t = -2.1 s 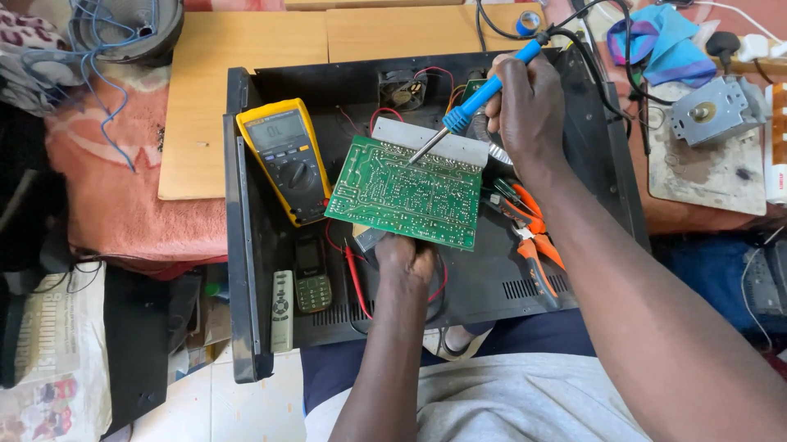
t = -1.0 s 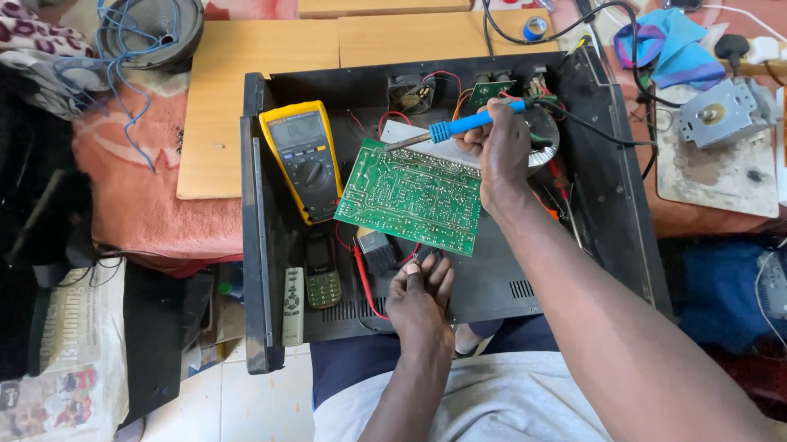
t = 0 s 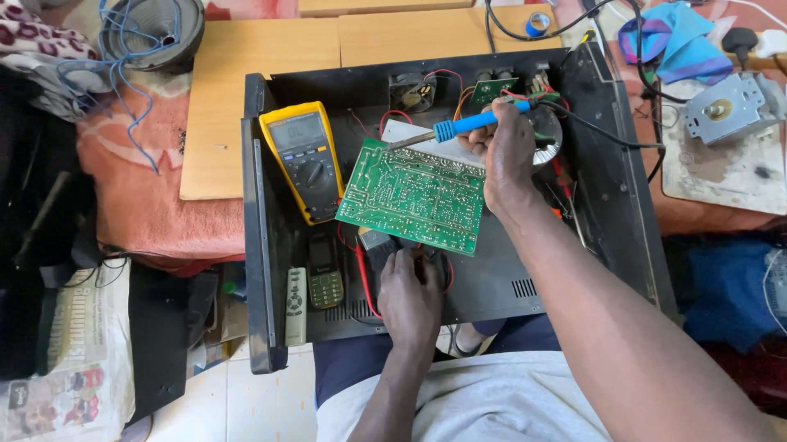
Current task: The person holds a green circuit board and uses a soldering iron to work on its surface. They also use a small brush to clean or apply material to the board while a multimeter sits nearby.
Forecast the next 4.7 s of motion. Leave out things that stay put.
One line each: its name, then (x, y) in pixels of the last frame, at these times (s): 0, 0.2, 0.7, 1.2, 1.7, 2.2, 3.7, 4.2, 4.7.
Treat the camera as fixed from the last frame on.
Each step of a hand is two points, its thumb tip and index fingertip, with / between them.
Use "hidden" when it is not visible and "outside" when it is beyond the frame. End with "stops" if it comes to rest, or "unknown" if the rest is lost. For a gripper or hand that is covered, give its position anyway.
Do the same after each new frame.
green circuit board: (413, 192) (413, 192) (413, 192) (413, 192) (414, 191) (425, 192) (438, 212) (435, 201) (432, 177)
blue soldering iron: (461, 126) (461, 126) (461, 126) (461, 127) (462, 127) (489, 115) (485, 147) (477, 129) (474, 122)
left hand: (424, 266)/(422, 261) (429, 267)/(426, 265) (431, 267)/(430, 261) (431, 269)/(430, 260) (423, 234)/(425, 239) (435, 238)/(444, 246) (382, 230)/(369, 214) (377, 228)/(361, 203) (375, 199)/(362, 175)
right hand: (498, 103)/(481, 116) (498, 103)/(482, 118) (498, 105)/(482, 117) (497, 104)/(482, 118) (498, 103)/(482, 120) (535, 95)/(516, 108) (531, 125)/(511, 135) (529, 107)/(508, 120) (515, 94)/(502, 106)

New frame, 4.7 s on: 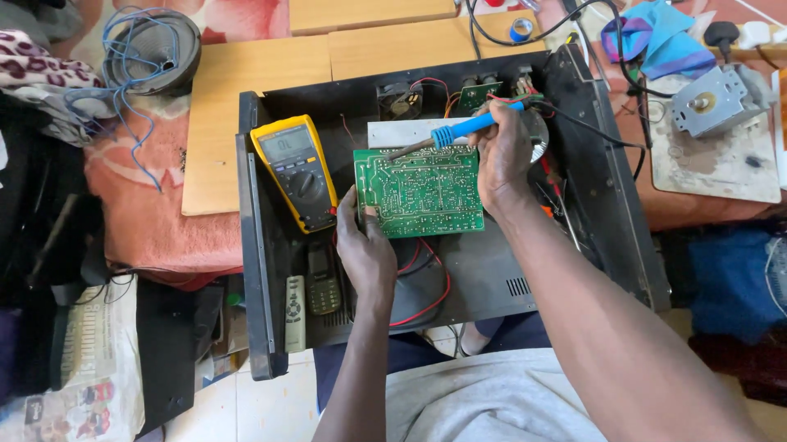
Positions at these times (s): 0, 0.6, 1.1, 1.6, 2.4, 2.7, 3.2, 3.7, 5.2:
blue soldering iron: (457, 130) (472, 139) (475, 147) (484, 149) (489, 142) (494, 149) (494, 157) (495, 179) (493, 213)
small wooden-handled brush: (363, 244) (363, 244) (348, 214) (354, 236) (340, 260) (350, 218) (380, 225) (395, 242) (405, 245)
left hand: (366, 208)/(353, 186) (360, 221)/(355, 218) (381, 244)/(350, 236) (365, 253)/(350, 252) (352, 266)/(358, 285) (360, 217)/(356, 195) (390, 222)/(384, 205) (403, 239)/(397, 219) (415, 244)/(404, 220)
right hand: (495, 102)/(483, 114) (520, 116)/(500, 125) (519, 126)/(499, 134) (528, 129)/(509, 136) (536, 125)/(515, 135) (537, 130)/(521, 139) (536, 143)/(520, 149) (524, 171)/(521, 171) (519, 216)/(504, 207)

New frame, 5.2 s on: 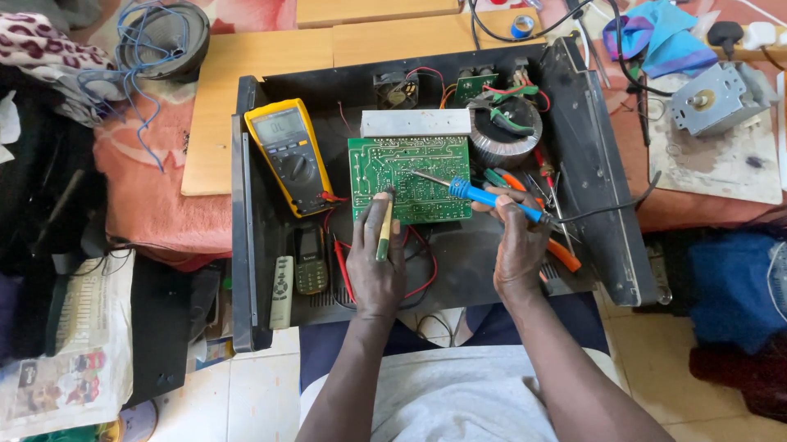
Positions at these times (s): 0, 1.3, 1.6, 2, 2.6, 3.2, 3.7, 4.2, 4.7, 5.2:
blue soldering iron: (477, 195) (481, 188) (476, 189) (475, 192) (469, 193) (474, 191) (489, 182) (481, 189) (474, 191) (471, 191)
small wooden-handled brush: (386, 221) (367, 189) (373, 214) (375, 216) (376, 216) (384, 182) (397, 177) (369, 205) (374, 212) (373, 212)
left hand: (397, 222)/(387, 197) (376, 189)/(368, 169) (386, 209)/(377, 191) (383, 209)/(374, 192) (384, 209)/(375, 191) (393, 178)/(386, 161) (404, 178)/(402, 165) (384, 206)/(382, 200) stops
right hand: (501, 197)/(488, 191) (508, 194)/(496, 181) (500, 193)/(488, 182) (497, 194)/(485, 183) (492, 196)/(478, 184) (495, 194)/(484, 183) (516, 187)/(502, 175) (504, 190)/(493, 182) (497, 193)/(486, 186) (495, 193)/(483, 186)

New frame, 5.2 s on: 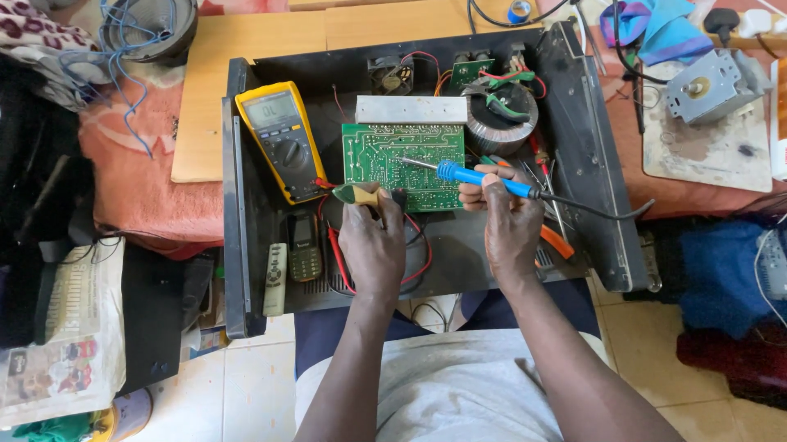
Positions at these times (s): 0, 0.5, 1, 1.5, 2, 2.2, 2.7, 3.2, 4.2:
blue soldering iron: (466, 176) (465, 176) (473, 173) (477, 161) (486, 162) (484, 160) (473, 166) (469, 167) (466, 169)
small wooden-handled brush: (368, 196) (368, 196) (382, 170) (362, 182) (375, 203) (367, 205) stops
left hand: (379, 195)/(375, 186) (378, 193)/(375, 181) (391, 164)/(383, 143) (377, 184)/(383, 177) (394, 197)/(392, 191) (386, 198)/(386, 191) (389, 206)/(382, 194) stops
right hand: (491, 177)/(478, 170) (486, 176)/(477, 169) (497, 175)/(486, 166) (488, 164)/(487, 158) (506, 158)/(500, 154) (495, 163)/(496, 156) (488, 157)/(485, 160) (484, 159)/(480, 162) (479, 161)/(477, 163)

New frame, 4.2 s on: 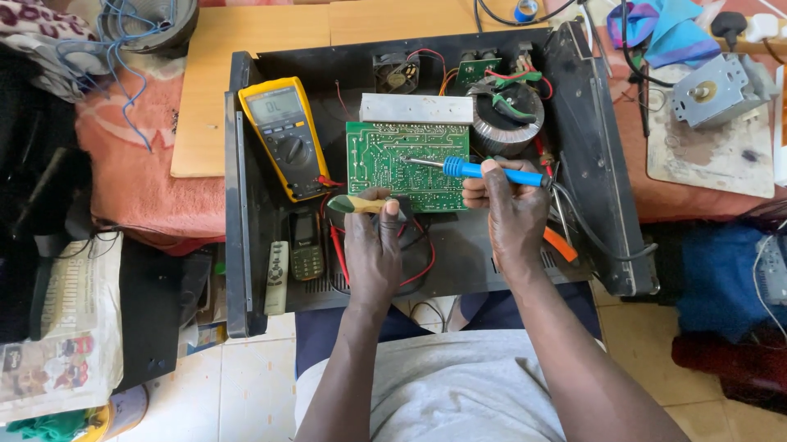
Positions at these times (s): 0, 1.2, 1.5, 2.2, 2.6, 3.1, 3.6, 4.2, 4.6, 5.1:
green circuit board: (408, 161) (408, 161) (408, 161) (408, 161) (408, 161) (408, 161) (408, 161) (407, 160) (412, 148) (410, 133)
blue soldering iron: (472, 169) (478, 167) (504, 154) (490, 157) (479, 164) (482, 168) (479, 167) (471, 136) (473, 127) (471, 121)
small wooden-handled brush: (368, 205) (370, 153) (400, 148) (357, 162) (370, 178) (364, 186) (354, 179) (329, 157) (331, 159) (338, 135)
left hand: (392, 208)/(383, 192) (396, 148)/(379, 127) (422, 156)/(411, 140) (373, 165)/(369, 184) (379, 181)/(387, 159) (379, 187)/(384, 181) (371, 176)/(375, 189) (347, 169)/(344, 174) (367, 173)/(354, 145) (362, 152)/(346, 132)
right hand: (486, 162)/(483, 164) (493, 160)/(490, 164) (525, 151)/(524, 157) (512, 151)/(506, 153) (498, 161)/(492, 163) (500, 163)/(498, 164) (499, 165)/(495, 164) (495, 130)/(482, 140) (500, 121)/(487, 124) (494, 114)/(481, 115)

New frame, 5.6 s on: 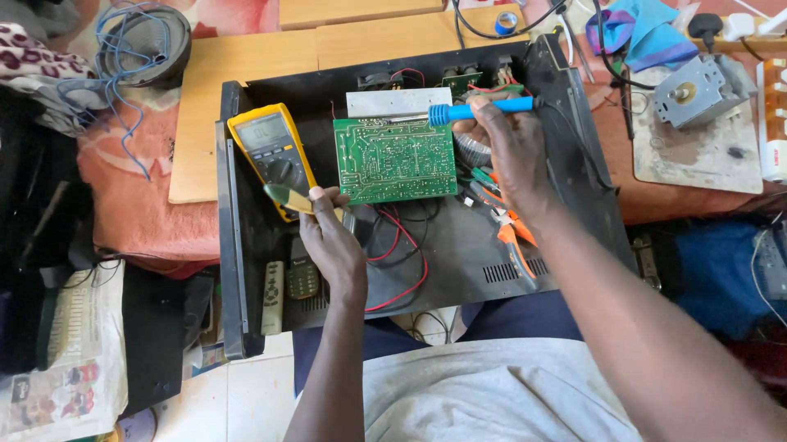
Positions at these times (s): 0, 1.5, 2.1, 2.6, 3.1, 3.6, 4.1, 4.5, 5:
green circuit board: (396, 151) (397, 130) stops
blue soldering iron: (459, 113) (445, 93) (447, 85) (450, 84) (448, 82) (444, 87) (443, 86) (456, 68) (457, 69)
small wooden-handled brush: (307, 206) (363, 185) (359, 176) (361, 177) (360, 177) (361, 178) (359, 176) (372, 137) (369, 122)
left hand: (315, 192)/(342, 194) (374, 175)/(359, 154) (376, 164)/(360, 148) (374, 168)/(358, 151) (373, 168)/(357, 154) (373, 170)/(358, 155) (371, 168)/(357, 152) (390, 136)/(375, 116) (392, 134)/(375, 156)
right hand: (476, 99)/(468, 102) (450, 68)/(442, 86) (453, 60)/(447, 78) (457, 61)/(449, 76) (454, 59)/(447, 75) (449, 64)/(443, 80) (449, 65)/(442, 80) (467, 45)/(459, 71) (467, 46)/(457, 69)

